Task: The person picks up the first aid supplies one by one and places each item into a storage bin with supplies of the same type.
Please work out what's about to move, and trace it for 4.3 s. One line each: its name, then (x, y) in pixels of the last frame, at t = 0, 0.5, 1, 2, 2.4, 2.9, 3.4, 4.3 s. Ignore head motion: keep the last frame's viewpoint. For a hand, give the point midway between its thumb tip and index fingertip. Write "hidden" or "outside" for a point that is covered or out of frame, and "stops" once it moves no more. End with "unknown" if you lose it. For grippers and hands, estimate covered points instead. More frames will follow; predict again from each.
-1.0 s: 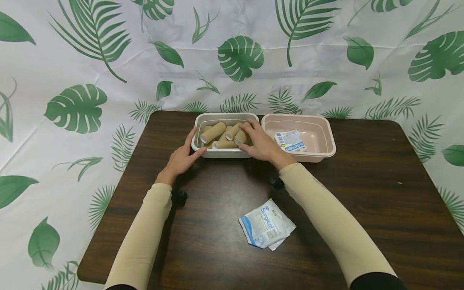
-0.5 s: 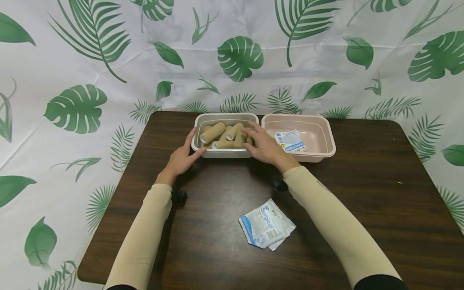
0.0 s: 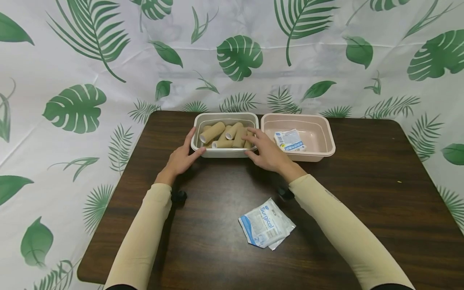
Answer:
blue and white surgical packet: (264, 223) (264, 223) (264, 223) (263, 228) (262, 228) (266, 214) (285, 177) (305, 134)
right hand: (246, 144) (247, 171) (257, 220) (260, 233) (258, 232) (263, 217) (282, 180) (303, 135)

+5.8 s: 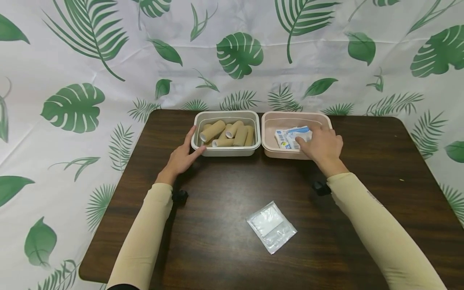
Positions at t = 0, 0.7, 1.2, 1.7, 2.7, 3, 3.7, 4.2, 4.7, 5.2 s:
clear gauze pad packet: (272, 227) (272, 227) (272, 227) (272, 227) (269, 225) (269, 225) (268, 227) (270, 213) (281, 179) (291, 150)
right hand: (305, 131) (308, 141) (278, 188) (269, 223) (268, 230) (267, 230) (268, 232) (271, 218) (284, 188) (298, 162)

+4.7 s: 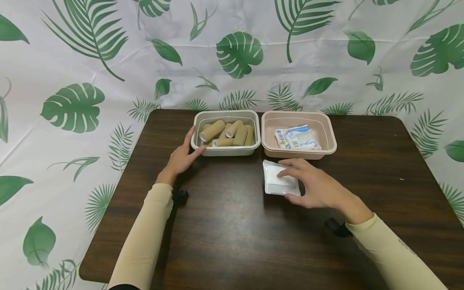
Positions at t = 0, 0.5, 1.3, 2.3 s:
clear gauze pad packet: (281, 179) (291, 150) (289, 132) (286, 138)
right hand: (284, 187) (297, 162) (292, 141) (291, 141)

